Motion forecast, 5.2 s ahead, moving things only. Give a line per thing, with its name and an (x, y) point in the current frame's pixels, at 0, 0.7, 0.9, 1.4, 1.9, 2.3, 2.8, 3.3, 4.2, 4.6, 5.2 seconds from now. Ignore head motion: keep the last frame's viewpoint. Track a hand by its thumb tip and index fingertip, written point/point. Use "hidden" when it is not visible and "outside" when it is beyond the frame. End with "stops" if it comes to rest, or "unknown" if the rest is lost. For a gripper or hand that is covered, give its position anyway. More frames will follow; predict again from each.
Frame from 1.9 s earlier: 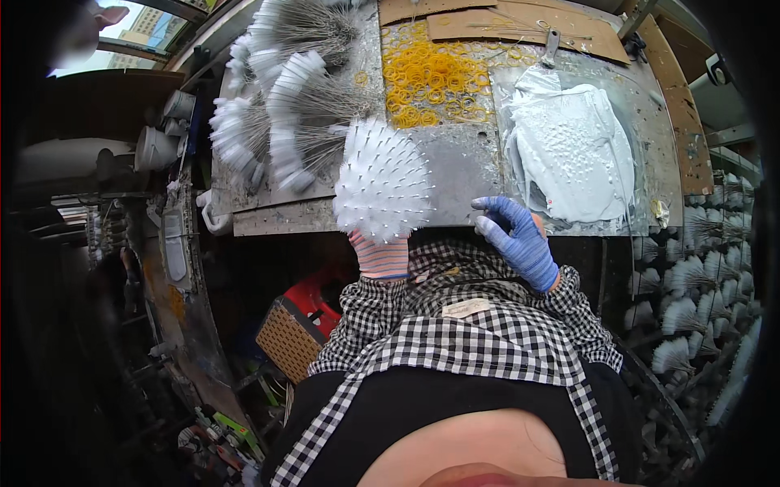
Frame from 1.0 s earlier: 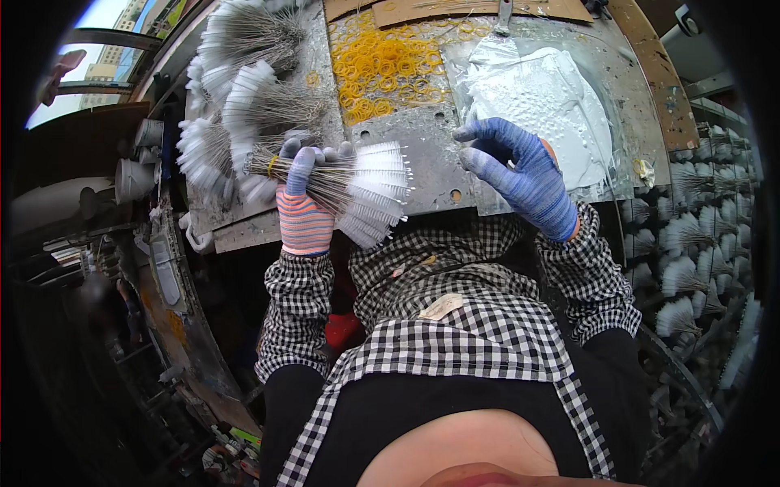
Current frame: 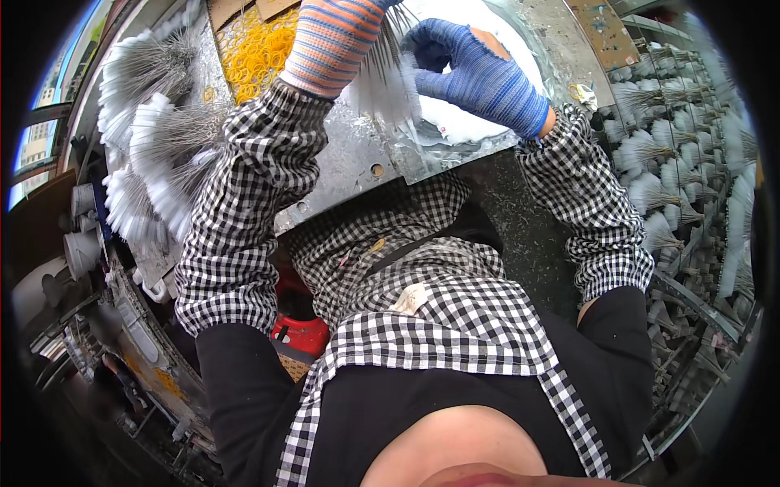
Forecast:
bundle of white-bristled wire brushes: (385, 55) (480, 57) (493, 59) (461, 38) (320, 131) (333, 152) (319, 148) (320, 143) (359, 56) (455, 21) (482, 69)
left hand: outside (474, 40)/(490, 32) (480, 40)/(492, 31) (462, 33)/(463, 8) (311, 159)/(337, 136) (334, 171)/(346, 141) (303, 170)/(332, 142) (280, 160)/(310, 131) (366, 23)/(352, 7) (476, 24)/(485, 0) (469, 54)/(478, 48)
right hand: (416, 72)/(412, 49) (447, 73)/(443, 54) (455, 74)/(453, 59) (449, 67)/(450, 53) (473, 139)/(477, 126) (451, 151)/(451, 140) (441, 153)/(439, 142) (437, 161)/(433, 149) (398, 104)/(407, 86) (453, 66)/(460, 49) (456, 82)/(463, 68)

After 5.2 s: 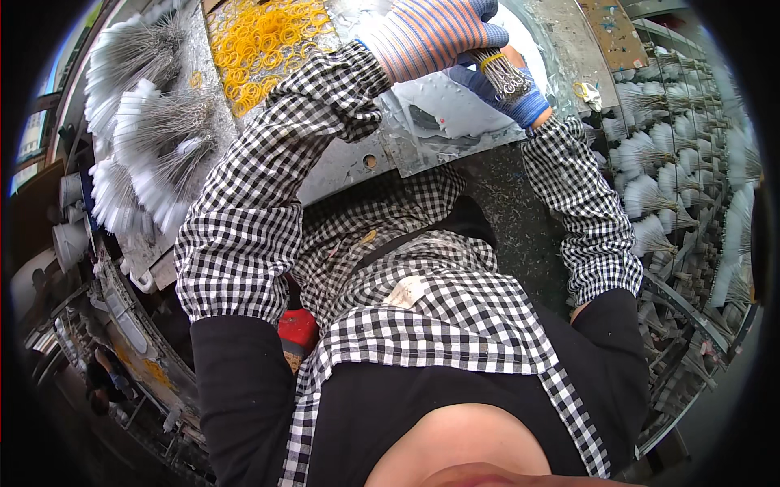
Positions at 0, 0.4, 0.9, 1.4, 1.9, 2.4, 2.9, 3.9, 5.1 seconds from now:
bundle of white-bristled wire brushes: (485, 58) (470, 41) (310, 116) (312, 137) (293, 133) (281, 153) (296, 81) (469, 42) (385, 152)
left hand: (474, 41)/(484, 36) (472, 37)/(480, 17) (278, 134)/(317, 101) (282, 161)/(308, 126) (238, 155)/(269, 114) (221, 130)/(234, 110) (302, 40)/(291, 15) (458, 39)/(486, 27) (313, 124)/(356, 104)
right hand: (456, 70)/(463, 56) (446, 63)/(457, 51) (497, 146)/(505, 135) (459, 161)/(463, 148) (432, 159)/(433, 145) (456, 108)/(455, 98) (382, 100)/(385, 83) (434, 56)/(436, 36) outside

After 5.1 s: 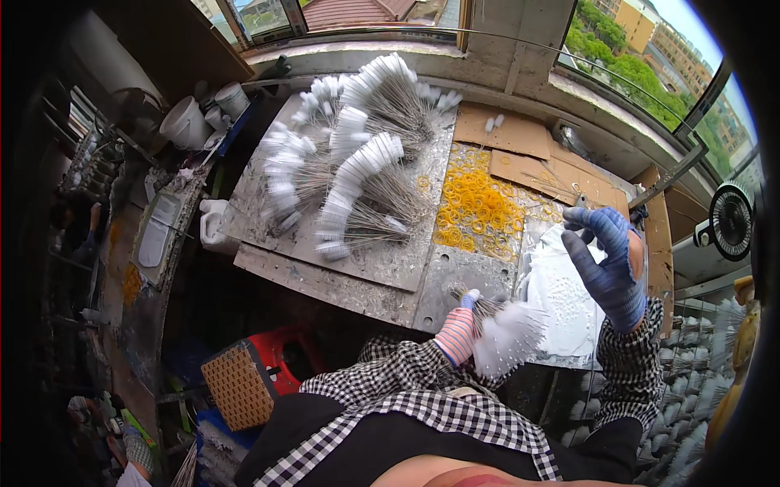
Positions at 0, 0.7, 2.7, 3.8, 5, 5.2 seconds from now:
bundle of white-bristled wire brushes: (500, 331) (334, 106) (547, 123) hidden (633, 158) (633, 158)
bundle of white-bristled wire brushes: (356, 231) (356, 231) hidden (346, 243) (385, 328) (463, 263)
left hand: (477, 286)/(502, 292) (340, 48)/(341, 49) (557, 107)/(545, 86) (379, 251)/(380, 239) (420, 303)/(421, 304) (478, 256)/(482, 237)
right hand: (572, 235)/(576, 215) (416, 34)/(420, 27) (543, 66)/(535, 53) unknown

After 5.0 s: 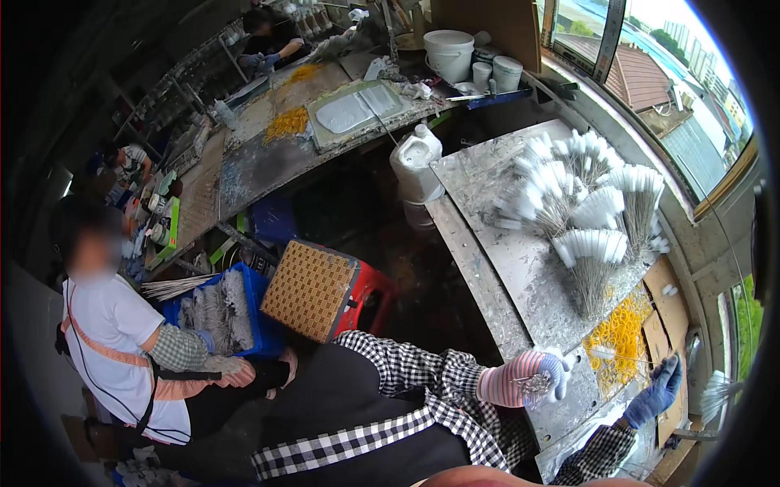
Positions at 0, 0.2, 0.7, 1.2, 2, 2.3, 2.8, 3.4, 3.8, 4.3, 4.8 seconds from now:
bundle of white-bristled wire brushes: (539, 385) (602, 378) (563, 369) (611, 382) (616, 414) (604, 418) (610, 412) (608, 420) (609, 411) (610, 425) (608, 428)
left hand: (562, 384)/(565, 385) (607, 381)/(617, 370) (600, 401)/(618, 385) (619, 399)/(627, 386) (620, 394)/(629, 392) (600, 415)/(601, 412) (615, 402)/(614, 397) (614, 419)/(611, 414) (615, 404)/(613, 400) (612, 422)/(610, 416) (610, 425)/(608, 417)
right hand: (667, 362)/(670, 353) (629, 388)/(636, 381) (577, 376)/(591, 348) (585, 426)/(647, 340) (576, 364)/(596, 346) (567, 370)/(586, 356) (583, 379)/(597, 370) (587, 382)/(596, 375) (584, 378)/(599, 376) (575, 375)/(592, 369) (552, 375)/(572, 364)

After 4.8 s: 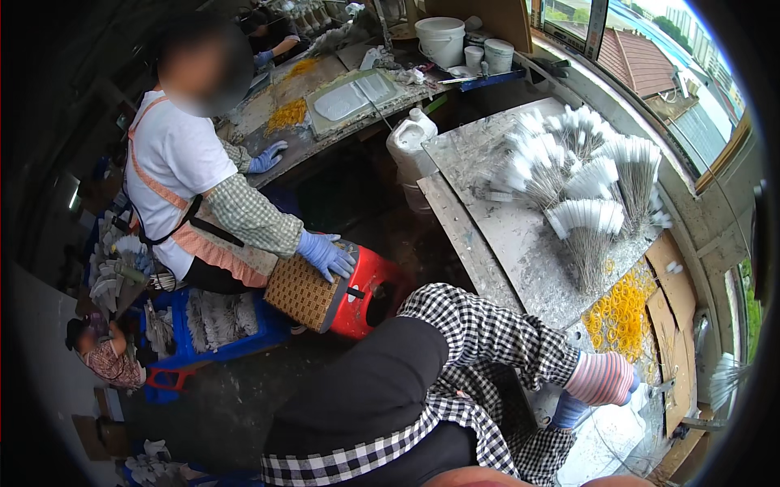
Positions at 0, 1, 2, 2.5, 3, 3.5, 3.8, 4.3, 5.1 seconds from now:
bundle of white-bristled wire brushes: (612, 409) (612, 412) (613, 450) hidden hidden hidden hidden (605, 463) (592, 304)
left hand: (613, 406)/(611, 396) (616, 404)/(616, 398) (634, 464)/(636, 469) (637, 469)/(635, 468) (633, 465)/(634, 472) (627, 466)/(630, 472) (625, 467)/(629, 473) (630, 471)/(634, 475) (579, 361)/(581, 360)
right hand: (551, 354)/(572, 342) (521, 358)/(538, 340) (601, 420)/(622, 415) (601, 427)/(619, 422) (601, 421)/(621, 418) (596, 424)/(620, 423) (593, 423)/(619, 423) (600, 425)/(627, 430) (598, 370)/(612, 358)

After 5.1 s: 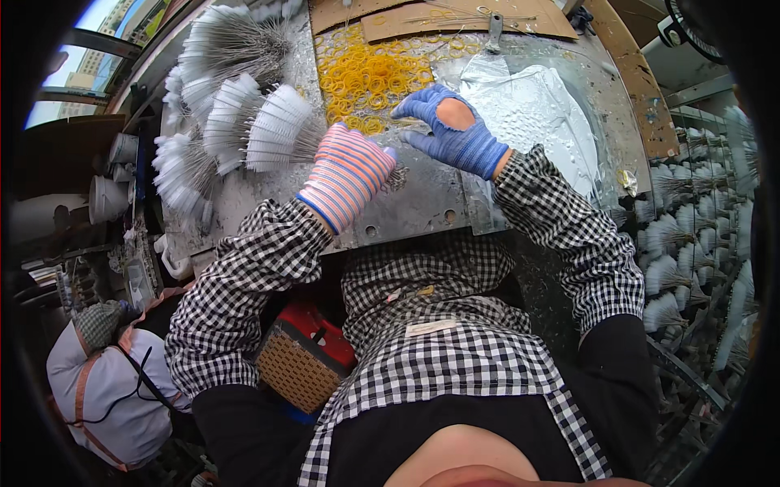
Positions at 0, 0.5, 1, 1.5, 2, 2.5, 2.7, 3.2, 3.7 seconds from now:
bundle of white-bristled wire brushes: (311, 140) (299, 167) (313, 139) (348, 151) (375, 177) (385, 169) (391, 173) (382, 178) (365, 180)
yellow rubber band: hidden hidden (355, 86) (375, 95) (403, 100) (358, 140) (309, 139) hidden hidden
left hand: (381, 164)/(387, 157) (358, 191)/(354, 192) (343, 91)/(340, 93) (382, 121)/(385, 116) (414, 136)/(424, 137) (407, 193)/(397, 153) (326, 149)/(397, 136) (375, 201)/(393, 185) (349, 205)/(366, 184)
right hand: (408, 135)/(400, 110) (380, 100)/(380, 96) (372, 70)/(359, 82) (359, 138)/(346, 43) (400, 141)/(356, 91) (357, 168)/(339, 100) (526, 142)/(523, 94) (500, 188)/(491, 180) (487, 196)/(478, 191)

